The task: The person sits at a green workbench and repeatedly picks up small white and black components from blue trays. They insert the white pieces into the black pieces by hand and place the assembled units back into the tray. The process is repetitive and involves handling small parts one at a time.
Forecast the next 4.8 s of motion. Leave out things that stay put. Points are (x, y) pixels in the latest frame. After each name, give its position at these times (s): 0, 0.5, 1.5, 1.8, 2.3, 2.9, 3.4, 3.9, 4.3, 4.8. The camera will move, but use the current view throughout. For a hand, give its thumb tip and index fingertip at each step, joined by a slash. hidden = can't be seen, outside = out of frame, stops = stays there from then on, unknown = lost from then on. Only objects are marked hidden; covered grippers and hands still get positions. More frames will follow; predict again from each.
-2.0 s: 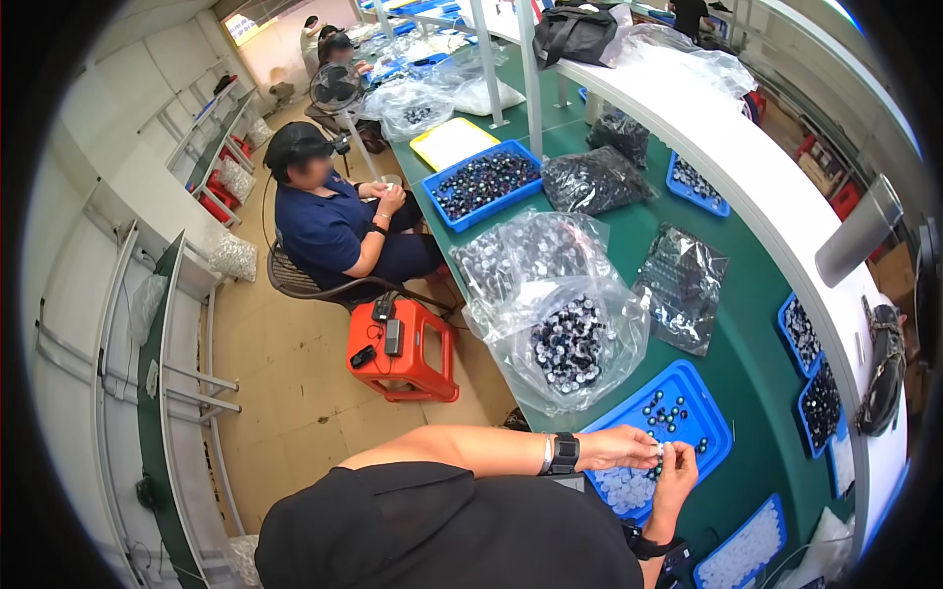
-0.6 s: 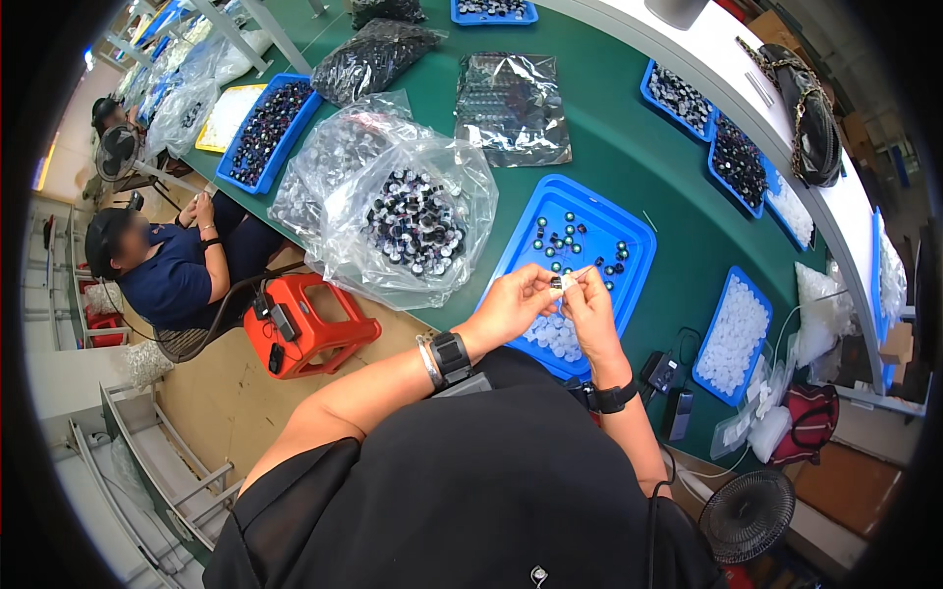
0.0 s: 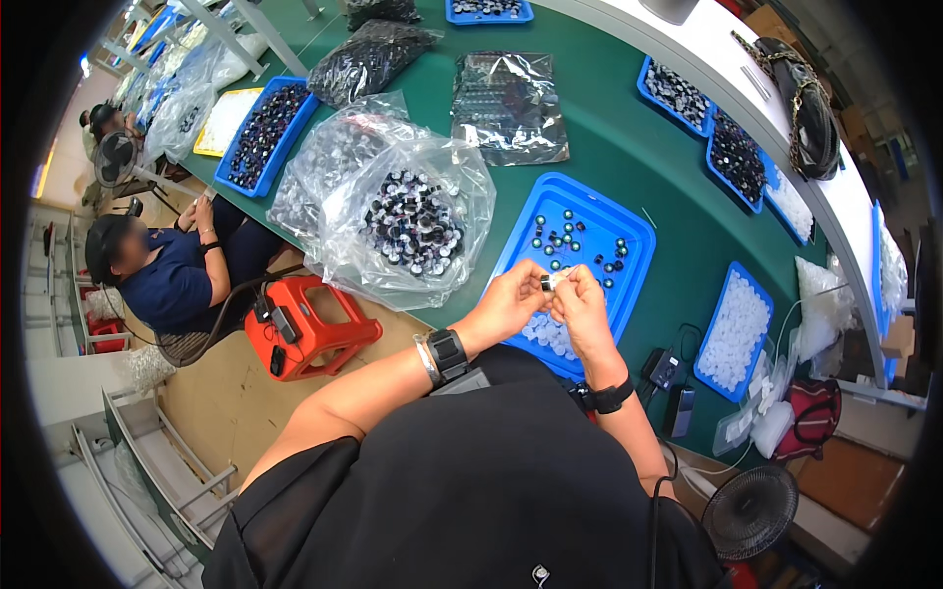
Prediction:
left hand: (550, 293)/(548, 286) (534, 274)/(545, 281) (546, 298)/(541, 294) (503, 270)/(505, 285) (470, 250)/(477, 257) (535, 333)/(535, 324) (551, 260)/(560, 263) (532, 260)/(545, 257) stops
right hand: (557, 277)/(558, 282) (559, 275)/(552, 270) (533, 301)/(532, 273) (528, 316)/(529, 302) (575, 287)/(576, 285) (572, 277)/(576, 268) (586, 273)/(582, 273) (570, 285)/(571, 283) (565, 284)/(569, 282) (568, 294)/(571, 296)

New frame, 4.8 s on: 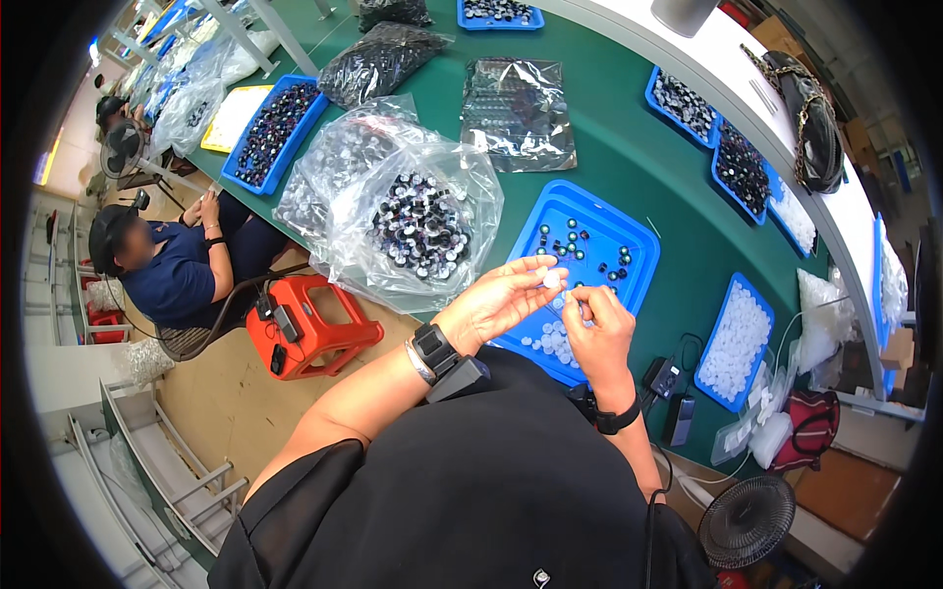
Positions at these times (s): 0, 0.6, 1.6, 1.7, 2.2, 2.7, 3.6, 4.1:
left hand: (540, 268)/(553, 262) (542, 269)/(555, 263) (550, 276)/(556, 267) (545, 272)/(550, 264) (543, 275)/(550, 270) (542, 276)/(550, 272) (551, 285)/(548, 264) (555, 298)/(536, 234)

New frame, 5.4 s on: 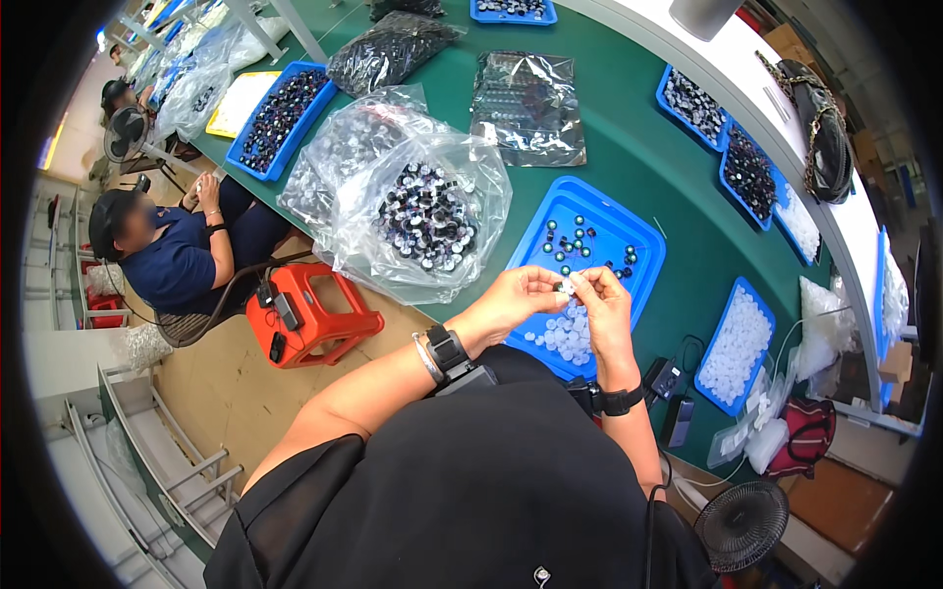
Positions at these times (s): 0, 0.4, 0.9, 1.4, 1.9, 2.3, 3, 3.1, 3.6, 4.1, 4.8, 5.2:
small black cylindrical component: (558, 286) (563, 285) (557, 290) (562, 286) (560, 285) (560, 288) (532, 298) (529, 299) hidden hidden hidden hidden
left hand: (564, 296)/(564, 282) (564, 298)/(564, 289) (555, 301)/(561, 292) (559, 296)/(565, 283) (561, 294)/(562, 288) (562, 297)/(559, 290) (536, 283)/(550, 295) (525, 290)/(537, 303) (481, 260)/(491, 263) (541, 345)/(544, 341) (545, 285)/(552, 285) (539, 271)/(553, 270)
right hand: (576, 276)/(575, 280) (577, 276)/(576, 283) (573, 280)/(576, 284) (575, 278)/(573, 285) (571, 277)/(574, 289) (569, 280)/(575, 292) (538, 298)/(546, 296) (525, 306)/(536, 305) (569, 275)/(570, 268) (600, 280)/(600, 278) (581, 282)/(577, 275) (569, 284)/(573, 284)

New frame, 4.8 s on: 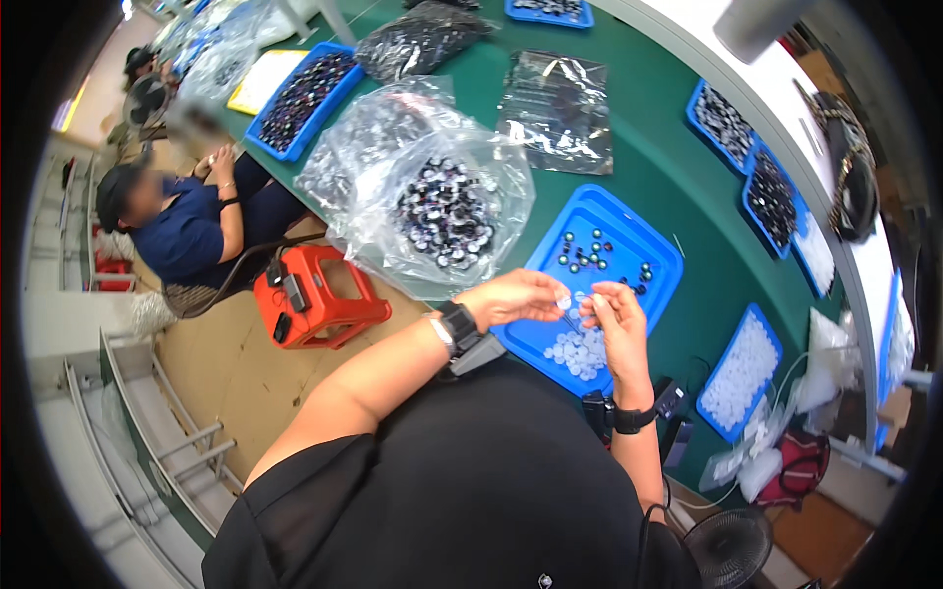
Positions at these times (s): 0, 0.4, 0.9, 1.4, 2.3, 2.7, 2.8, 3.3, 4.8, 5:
left hand: (560, 295)/(567, 296) (557, 283)/(571, 282) (562, 269)/(574, 286) (558, 266)/(575, 289) (568, 272)/(575, 299) (566, 274)/(576, 293) (565, 276)/(575, 293) (566, 280)/(575, 296) stops
right hand: (598, 297)/(594, 289) (586, 299)/(590, 299) (587, 307)/(591, 309) (582, 311)/(585, 314) (580, 305)/(584, 304) stops

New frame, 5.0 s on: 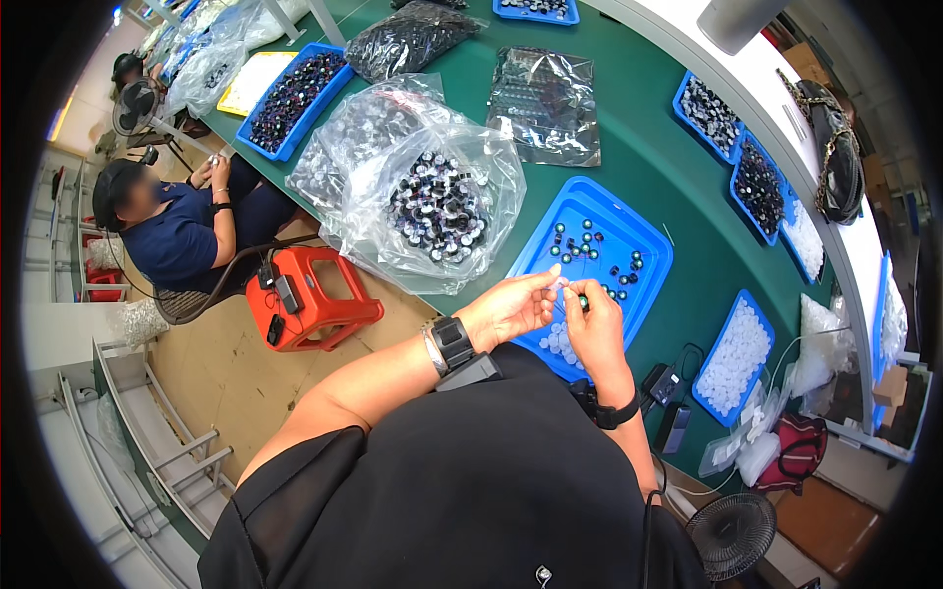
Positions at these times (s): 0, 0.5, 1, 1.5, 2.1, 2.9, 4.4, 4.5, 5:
small black cylindrical component: (584, 302) (582, 302) (582, 302) (582, 298) (580, 292) (576, 283) (589, 268) (589, 269) (582, 272)
small white plastic cap: (560, 284) (559, 285) (559, 286) (564, 285) (567, 281) (584, 280) (601, 267) stops
left hand: (554, 269)/(559, 284) (556, 268)/(559, 284) (556, 269)/(560, 285) (563, 283)/(568, 287) (571, 299)/(567, 284) (569, 277)/(571, 282) (590, 277)/(590, 272) (589, 278)/(590, 273) (586, 284)/(586, 275)
right hand: (571, 293)/(575, 293) (571, 290)/(576, 291) (571, 290)/(575, 291) (572, 292)/(570, 291) (567, 285)/(567, 283) (589, 275)/(590, 279) (602, 265)/(597, 268) stops

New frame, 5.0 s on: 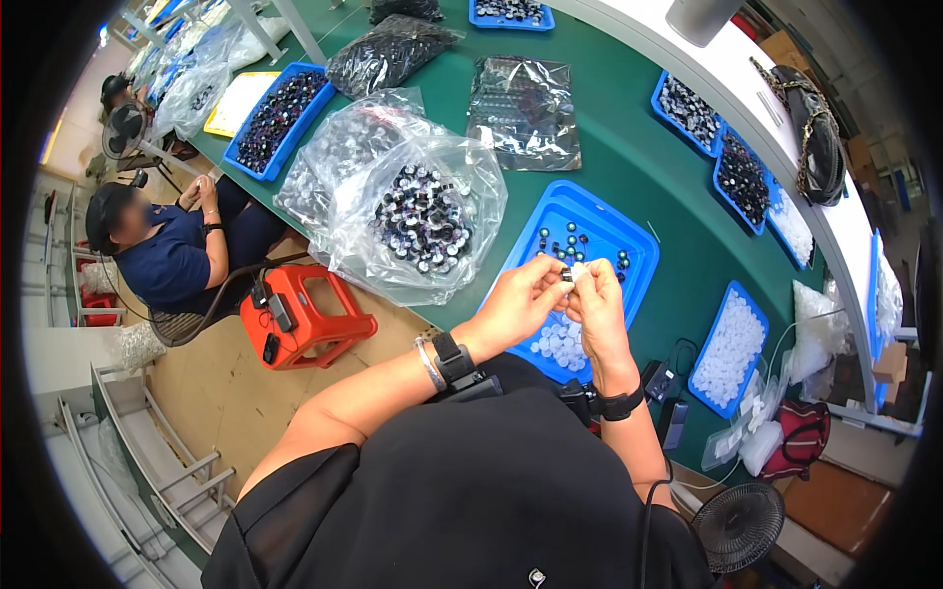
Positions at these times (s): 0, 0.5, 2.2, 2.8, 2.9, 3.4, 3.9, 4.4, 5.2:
small black cylindrical component: hidden hidden hidden hidden hidden hidden (579, 293) (586, 304) (606, 305)
left hand: (570, 285)/(569, 277) (564, 280)/(568, 275) (565, 281)/(563, 278) (551, 266)/(564, 282) (550, 270)/(561, 286) (427, 202)/(451, 210) (539, 331)/(539, 329) (539, 345)/(535, 334) (556, 270)/(568, 275)
right hand: (580, 267)/(578, 275) (581, 263)/(575, 272) (579, 268)/(569, 267) (549, 285)/(559, 274) (545, 289)/(558, 285) (574, 297)/(577, 291) (581, 296)/(583, 285) (590, 300)/(589, 298) (588, 289)/(588, 286)

